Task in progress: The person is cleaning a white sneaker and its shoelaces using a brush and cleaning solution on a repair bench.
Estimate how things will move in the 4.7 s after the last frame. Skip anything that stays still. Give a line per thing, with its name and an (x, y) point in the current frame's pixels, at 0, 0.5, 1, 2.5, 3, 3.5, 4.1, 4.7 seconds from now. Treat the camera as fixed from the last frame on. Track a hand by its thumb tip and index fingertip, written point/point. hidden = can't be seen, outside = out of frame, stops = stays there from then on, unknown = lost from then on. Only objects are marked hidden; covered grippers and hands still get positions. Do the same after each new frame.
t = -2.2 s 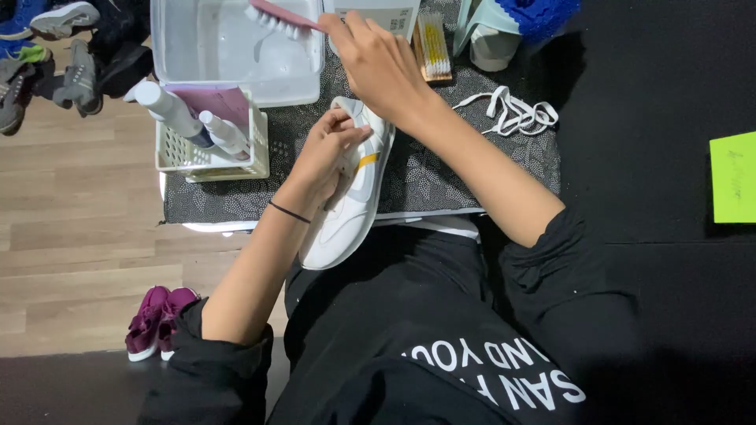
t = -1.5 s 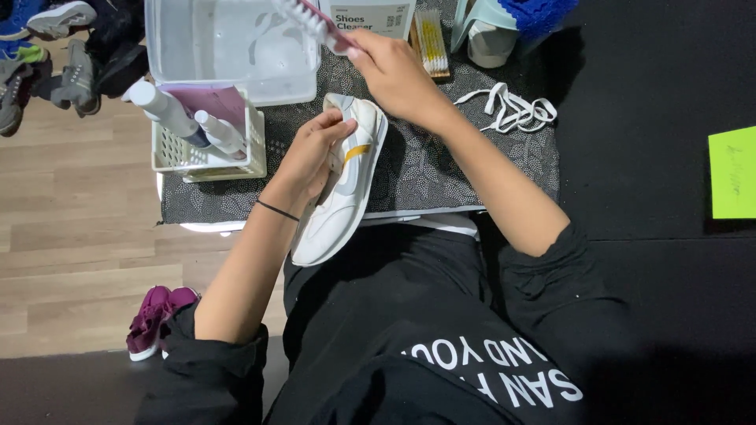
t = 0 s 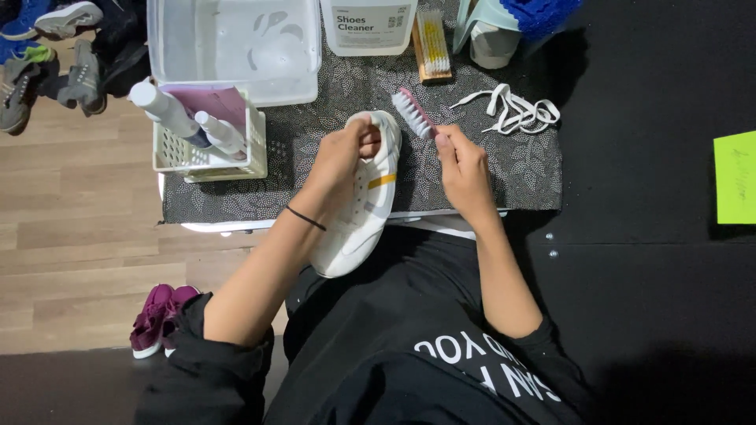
white sneaker with yellow stripe: (361, 195) (367, 200) (369, 201) (344, 184) (346, 194) (342, 188) (351, 193) (352, 194)
pink brush with white bristles: (425, 125) (413, 128) (410, 129) (412, 156) (417, 143) (426, 163) (428, 163) (445, 161)
left hand: (366, 124)/(375, 139) (383, 139)/(393, 144) (394, 143)/(401, 158) (386, 168)/(383, 186) (397, 172)/(389, 193) (391, 171)/(383, 190) (412, 186)/(402, 200) (421, 194)/(412, 204)
right hand: (442, 135)/(426, 137) (422, 130)/(408, 121) (420, 132)/(410, 124) (427, 166)/(412, 147) (431, 160)/(418, 138) (441, 178)/(428, 158) (446, 177)/(429, 155) (458, 175)/(444, 153)

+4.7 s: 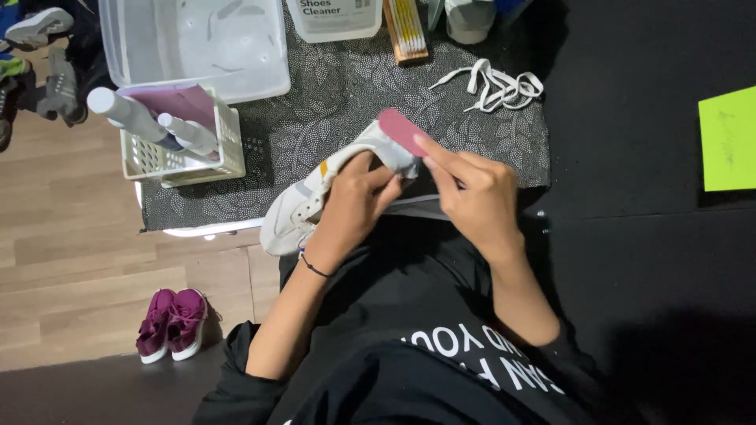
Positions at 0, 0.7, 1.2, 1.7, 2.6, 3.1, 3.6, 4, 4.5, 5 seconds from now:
white sneaker with yellow stripe: (328, 185) (328, 186) (326, 184) (327, 180) (339, 164) (338, 161) (342, 158) (337, 151) (349, 153) (319, 146)
pink brush with white bristles: (417, 144) (424, 148) (402, 144) (415, 157) (406, 145) (395, 156) (395, 114) (426, 147) (438, 115) (416, 132)
left hand: (399, 180)/(392, 191) (391, 176)/(384, 189) (394, 178)/(384, 193) (388, 170)/(383, 184) (357, 143)/(353, 125) (347, 146)/(331, 105) (348, 141)/(352, 97) (331, 121)/(333, 92) (364, 123)/(372, 99) (312, 123)/(305, 98)
right hand: (432, 157)/(414, 135) (440, 161)/(424, 143) (416, 161)/(397, 141) (429, 173)/(417, 163) (416, 168)/(398, 154) (404, 171)/(385, 152) (397, 146)/(369, 117) (427, 169)/(435, 142) (448, 130)/(442, 138) (373, 185)/(391, 197)

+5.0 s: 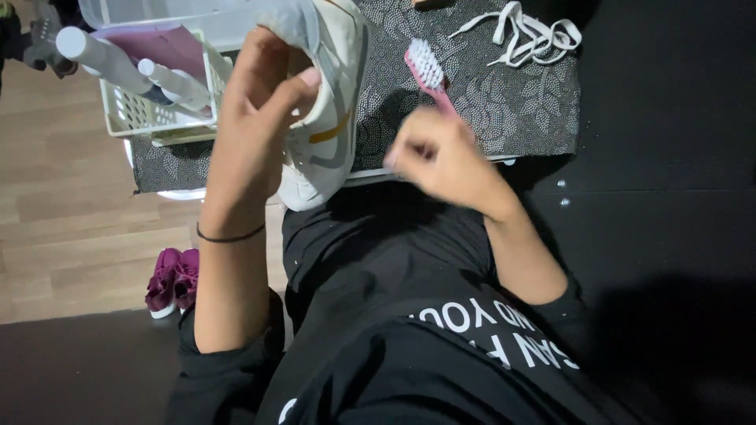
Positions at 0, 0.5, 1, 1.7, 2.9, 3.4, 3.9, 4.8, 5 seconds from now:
white sneaker with yellow stripe: (325, 106) (334, 105) (335, 115) (339, 123) (335, 124) (345, 111) (350, 114) (359, 122) (376, 127)
pink brush with white bristles: (436, 90) (436, 90) (436, 90) (440, 91) (444, 75) (459, 70) (461, 69) (462, 74) (446, 101)
left hand: (317, 78)/(308, 46) (331, 61)/(328, 50) (318, 45)/(313, 40) (373, 129)/(346, 53) (348, 139)/(337, 132) (357, 115)/(372, 111) (334, 92)/(368, 66) (373, 108)/(372, 92) (377, 90)/(369, 84)
right hand: (384, 153)/(403, 167) (277, 266)/(261, 273) (304, 240)/(311, 258) (440, 106)/(468, 98) (448, 88)/(435, 81) (461, 86)/(446, 76) (458, 86)/(446, 79) (447, 92)/(443, 83) (408, 131)/(429, 129)

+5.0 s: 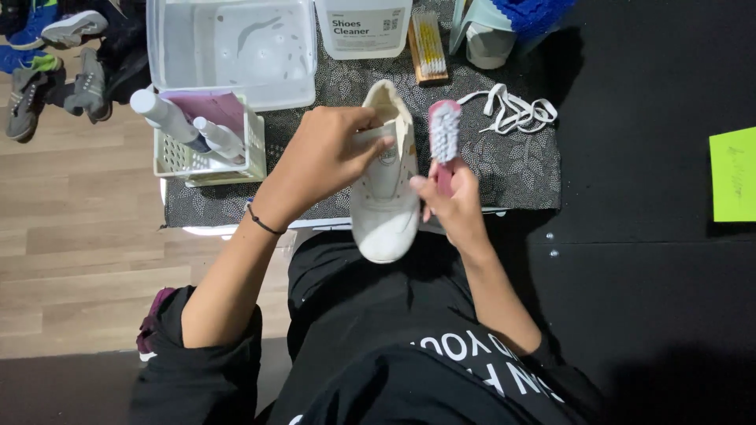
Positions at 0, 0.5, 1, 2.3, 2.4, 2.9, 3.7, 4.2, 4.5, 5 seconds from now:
white sneaker with yellow stripe: (385, 172) (408, 175) (420, 171) (387, 159) (388, 158) (399, 175) (398, 160) stops
pink brush with white bristles: (444, 153) (454, 169) (492, 193) (462, 146) (472, 148) (493, 147) (444, 194) (442, 178) (443, 176) (447, 162)
left hand: (387, 143)/(381, 138) (425, 146)/(418, 141) (435, 141)/(436, 130) (403, 167)/(403, 168) (397, 173)/(399, 170) (423, 200)/(419, 195) (401, 197)/(404, 175) (400, 175)/(403, 155) (392, 175)/(399, 157) (392, 167)/(400, 158)
right hand: (411, 178)/(429, 178) (404, 206)/(433, 182) (453, 222)/(479, 215) (471, 159)/(458, 161) (482, 164)/(467, 163) (498, 160)/(474, 162) (443, 199)/(440, 178) (439, 190)/(438, 174) (441, 190)/(441, 171) (447, 181)/(445, 160)

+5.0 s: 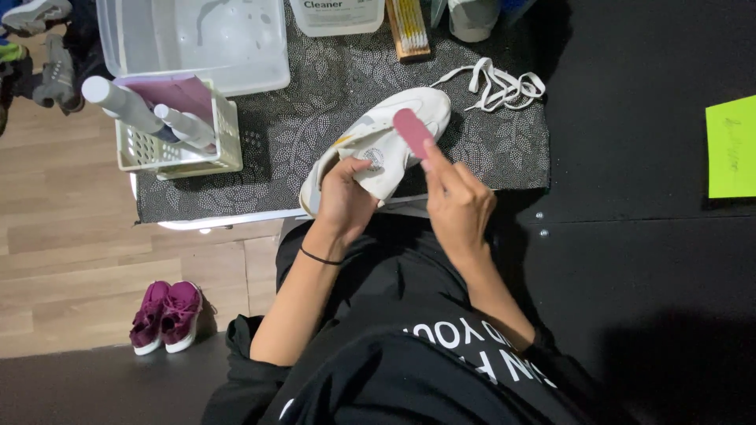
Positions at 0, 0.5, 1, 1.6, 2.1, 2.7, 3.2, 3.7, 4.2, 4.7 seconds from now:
pink brush with white bristles: (425, 145) (446, 146) (446, 144) (445, 138) (444, 140) (436, 134) (420, 140) (412, 154) (427, 140) (423, 162)
left hand: (372, 153)/(381, 143) (373, 125)/(383, 132) (408, 151)/(405, 138) (400, 111)/(361, 108) (441, 132)/(392, 153) (349, 127)/(367, 129) (343, 132)/(373, 138) (342, 131)/(371, 139) (353, 135)/(376, 137) (405, 172)/(411, 161)
right hand: (430, 165)/(427, 143) (452, 155)/(446, 136) (451, 154)/(450, 138) (449, 149)/(448, 132) (449, 149)/(447, 133) (447, 149)/(436, 120) (428, 155)/(421, 131) (419, 167)/(412, 146) (436, 155)/(424, 135) (431, 172)/(418, 156)

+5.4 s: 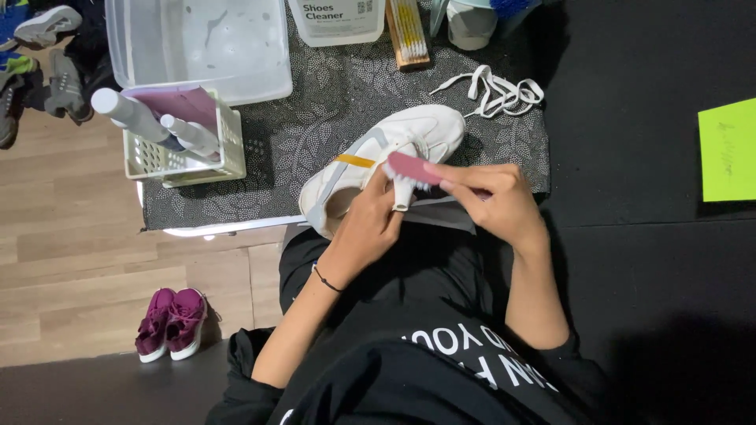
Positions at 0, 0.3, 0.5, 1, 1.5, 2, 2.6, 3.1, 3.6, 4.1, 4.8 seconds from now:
pink brush with white bristles: (430, 175) (433, 190) (444, 158) (457, 153) (430, 156) (426, 155) (425, 157) (438, 157) (421, 161) (431, 151) (429, 153)
left hand: (404, 199)/(419, 185) (398, 201)/(414, 178) (404, 201)/(417, 195) (389, 186)/(388, 171) (383, 183)/(379, 143) (381, 184)/(377, 143) (380, 180)/(378, 141) (378, 161)/(362, 135) (376, 150)/(366, 136) (365, 150)/(362, 139) (354, 143)/(368, 147)
right hand: (444, 181)/(429, 172) (440, 194)/(427, 187) (454, 169)/(440, 155) (468, 167)/(456, 153) (439, 169)/(427, 150) (431, 168)/(420, 151) (430, 173)/(423, 152) (442, 172)/(433, 147) (427, 177)/(416, 155) (437, 167)/(428, 142) (435, 170)/(427, 147)

